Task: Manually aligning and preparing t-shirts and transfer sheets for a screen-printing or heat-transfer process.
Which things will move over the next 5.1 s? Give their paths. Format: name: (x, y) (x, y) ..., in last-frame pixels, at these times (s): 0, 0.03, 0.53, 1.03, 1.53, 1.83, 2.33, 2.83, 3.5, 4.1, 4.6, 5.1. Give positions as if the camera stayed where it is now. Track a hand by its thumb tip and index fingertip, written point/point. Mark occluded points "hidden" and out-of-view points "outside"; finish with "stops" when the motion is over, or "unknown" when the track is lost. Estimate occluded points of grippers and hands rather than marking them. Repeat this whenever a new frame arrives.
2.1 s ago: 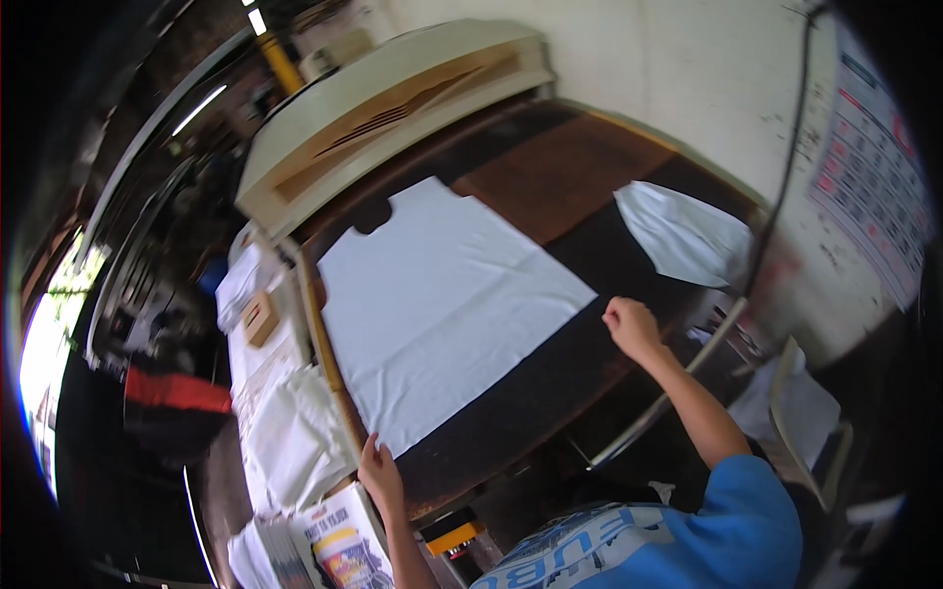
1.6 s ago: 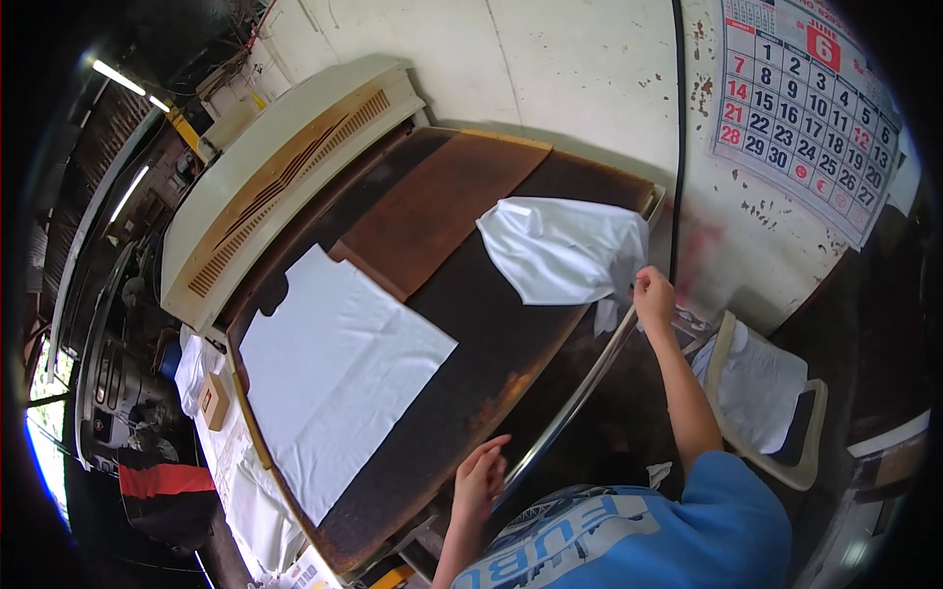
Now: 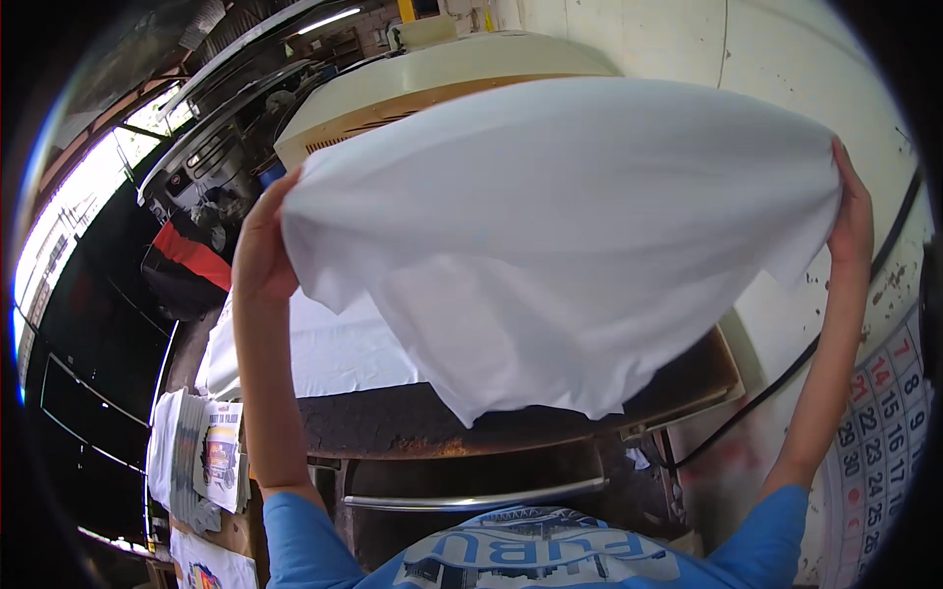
white sleeveless shirt: (560, 243) (560, 238) (560, 234) (541, 204) (553, 256) (563, 257) (563, 266) (536, 259) stops
printed transfer sheet: (221, 454) (221, 454) (221, 454) (221, 454) (221, 454) (221, 454) (221, 454) (221, 454) (221, 454) (216, 451) (223, 450) (173, 404)
left hand: (298, 172)/(326, 169) (285, 166)/(311, 158) (415, 141)/(410, 128) (435, 209)/(421, 191) (461, 315)/(457, 303) (465, 335)/(467, 330) (472, 360)/(468, 353) (388, 435)/(379, 423) (250, 524)/(247, 519) (233, 487)/(233, 483) (248, 489)/(249, 488) (163, 391)/(165, 387)
right hand: (835, 149)/(818, 139) (834, 141)/(817, 131) (689, 90)/(684, 96) (667, 170)/(664, 173) (659, 286)/(667, 288) (693, 290)/(700, 298) (702, 311)/(707, 312) (600, 310)/(607, 315) (303, 419)/(303, 420) (266, 395)/(271, 396) (235, 407)/(238, 409) (232, 422)/(244, 443)

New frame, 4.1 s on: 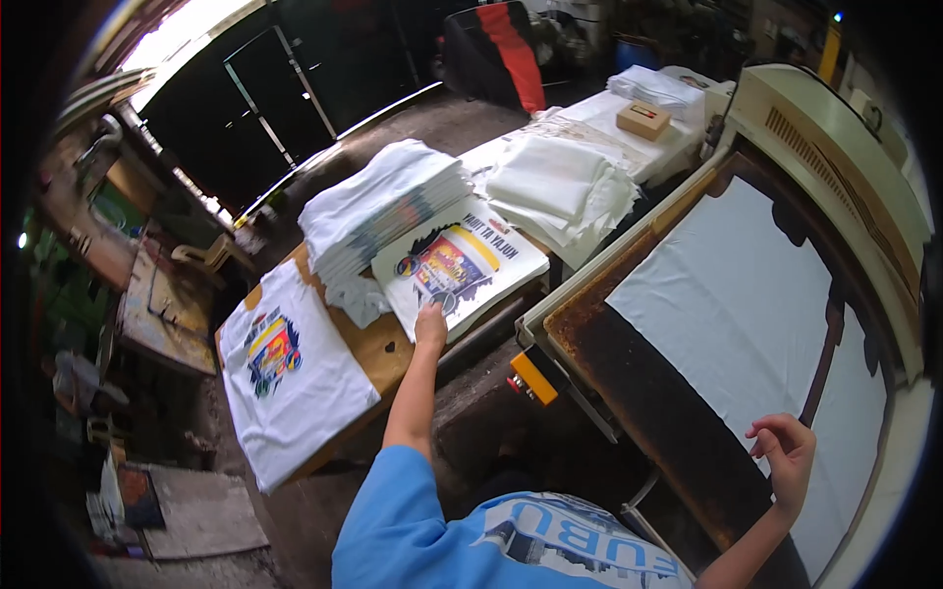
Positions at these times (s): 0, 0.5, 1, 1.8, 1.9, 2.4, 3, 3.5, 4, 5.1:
printed transfer sheet: (457, 265) (458, 264) (533, 223) (775, 294) (767, 314) (726, 329) (726, 280) (697, 305) (729, 268) (779, 258)
printed transfer sheet: hidden hidden (501, 275) (657, 235) (687, 243) (638, 263) (457, 239) (429, 275) (437, 273) (437, 273)
printed transfer sheet: hidden hidden (471, 314) (551, 274) (550, 270) (543, 277) (497, 268) (507, 242) (499, 242) (499, 242)
left hand: (439, 316)/(442, 311) (447, 325)/(448, 324) (549, 196)/(553, 192) (775, 285)/(784, 269) (721, 302)/(731, 269) (667, 320)/(675, 293) (422, 252)/(425, 233) (512, 279)/(504, 262) (633, 233)/(639, 226) (720, 252)/(718, 240)
right hand: (762, 430)/(757, 429) (692, 373)/(687, 373) (596, 323)/(560, 335) (760, 363)/(740, 333) (770, 371)/(753, 350) (778, 379)/(766, 364) (724, 348)/(760, 303) (764, 334)/(785, 303) (805, 341)/(832, 297) (793, 352)/(794, 344)

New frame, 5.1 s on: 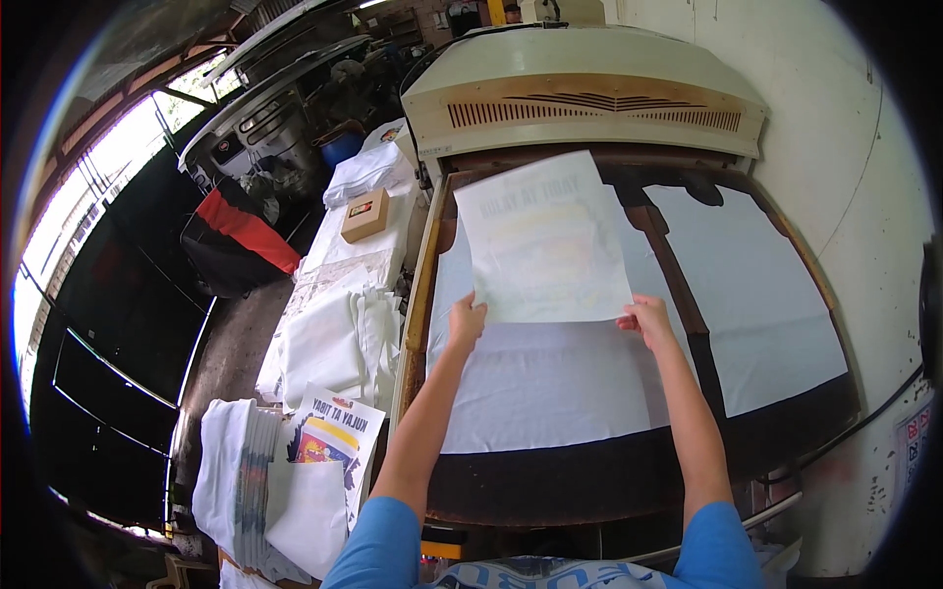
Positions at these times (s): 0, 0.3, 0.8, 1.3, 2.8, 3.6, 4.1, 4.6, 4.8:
printed transfer sheet: (542, 243) (553, 279) (548, 276) (546, 274) stops
printed transfer sheet: (306, 512) (306, 512) (306, 512) (306, 512) (283, 555) (601, 557) (797, 449) (809, 207) (782, 218)
left hand: (483, 303)/(475, 290) (489, 322)/(479, 313) (482, 329)/(478, 321) (482, 328)/(484, 322) (293, 587)/(272, 568) (439, 555)/(426, 500) (699, 474)/(698, 446) (761, 235)/(757, 196) (744, 274)/(737, 248)
right hand: (626, 305)/(622, 295) (631, 318)/(631, 311) (629, 313)/(629, 307) (636, 314)/(638, 305) outside/(308, 555) (739, 564)/(734, 525) (866, 427)/(860, 410) (869, 228)/(864, 212) (834, 255)/(830, 243)

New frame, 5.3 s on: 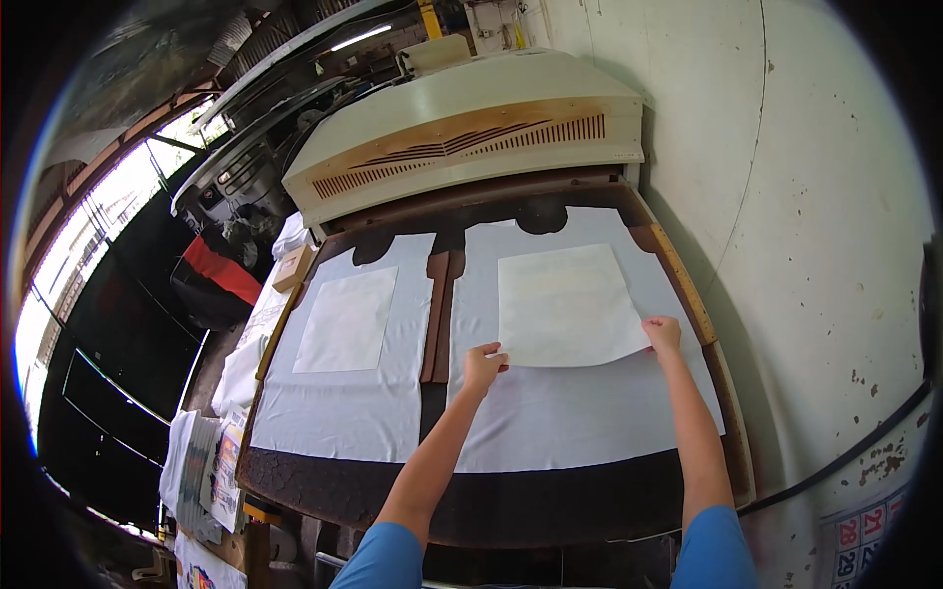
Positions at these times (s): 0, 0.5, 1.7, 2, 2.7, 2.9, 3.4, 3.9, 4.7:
sliding heat press tray: (438, 346) (438, 346) (438, 346) (438, 346) (441, 362) (438, 346) (439, 307) (436, 264) (444, 220)
left hand: (503, 358)/(499, 344) (500, 356)/(495, 341) (410, 468)/(408, 453) (354, 547)/(356, 539) (360, 547)/(363, 538) (360, 530)/(362, 522) (364, 454)/(363, 445) (269, 525)/(266, 526) (272, 542)/(280, 545)
right hand: (644, 328)/(645, 322) (639, 326)/(642, 317) (615, 434)/(610, 429) (477, 571)/(473, 567) (464, 561)/(468, 566) (464, 543)/(468, 548) (472, 456)/(475, 460) (377, 395)/(374, 379) (404, 304)/(401, 289)

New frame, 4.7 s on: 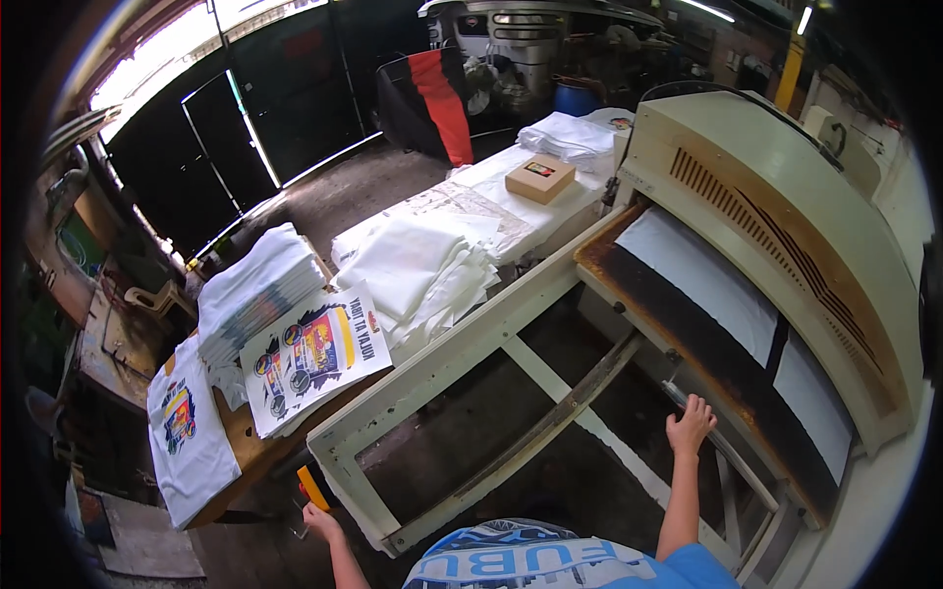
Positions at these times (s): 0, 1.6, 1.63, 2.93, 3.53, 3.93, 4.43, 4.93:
sliding heat press tray: (769, 361) (687, 255) (685, 252) (684, 249) hidden hidden hidden hidden
left hand: (307, 502)/(313, 502) (296, 512)/(303, 518) (296, 512)/(303, 518) (302, 505)/(306, 513) (307, 498)/(301, 503) outside outside outside
right hand: (678, 415)/(692, 401) (731, 301)/(743, 299) (731, 300)/(743, 299) (734, 292)/(747, 294) (574, 413)/(569, 415) outside outside outside

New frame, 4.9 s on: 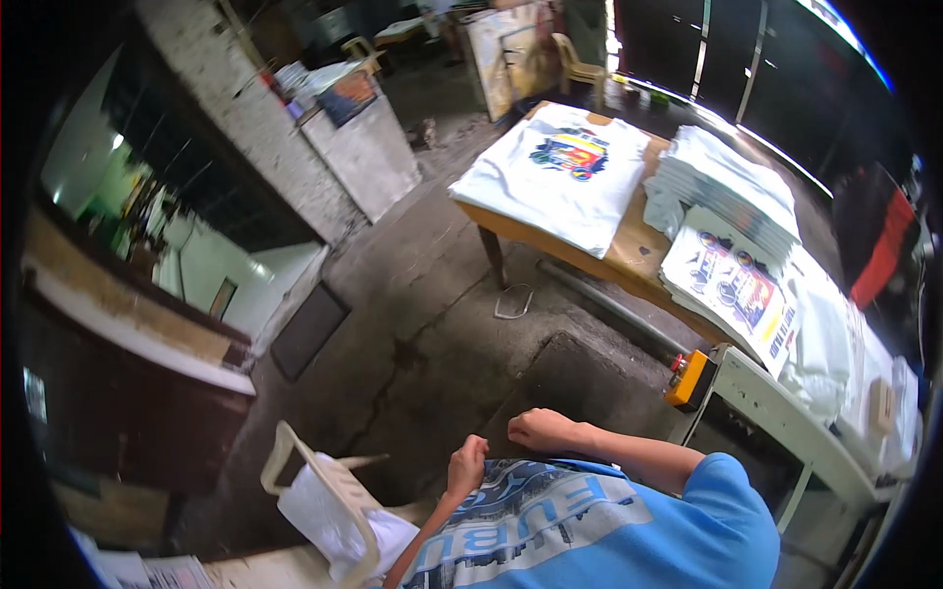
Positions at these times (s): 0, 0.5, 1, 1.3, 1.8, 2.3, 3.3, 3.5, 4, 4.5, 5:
printed transfer sheet: (748, 297) (748, 297) (748, 297) (748, 297) (748, 297) (748, 297) (756, 305) (752, 305) (754, 298) (669, 173) (581, 201)
left hand: (486, 447)/(487, 447) (506, 437)/(520, 429) (455, 342)/(456, 340) (425, 382)/(443, 384) (448, 327)/(450, 340) (567, 271)/(565, 271) (617, 248)/(617, 254) (613, 251)/(613, 258) (618, 262)/(618, 270) (622, 167)/(635, 177) (544, 233)/(542, 231)
right hand: (514, 438)/(515, 437) (515, 398)/(518, 398) (499, 363)/(503, 363) (526, 392)/(530, 393) (536, 376)/(540, 378) (591, 291)/(594, 299) (701, 310)/(708, 308) (700, 310)/(702, 312) (704, 301)/(705, 302) (634, 202)/(637, 200) (666, 284)/(680, 280)

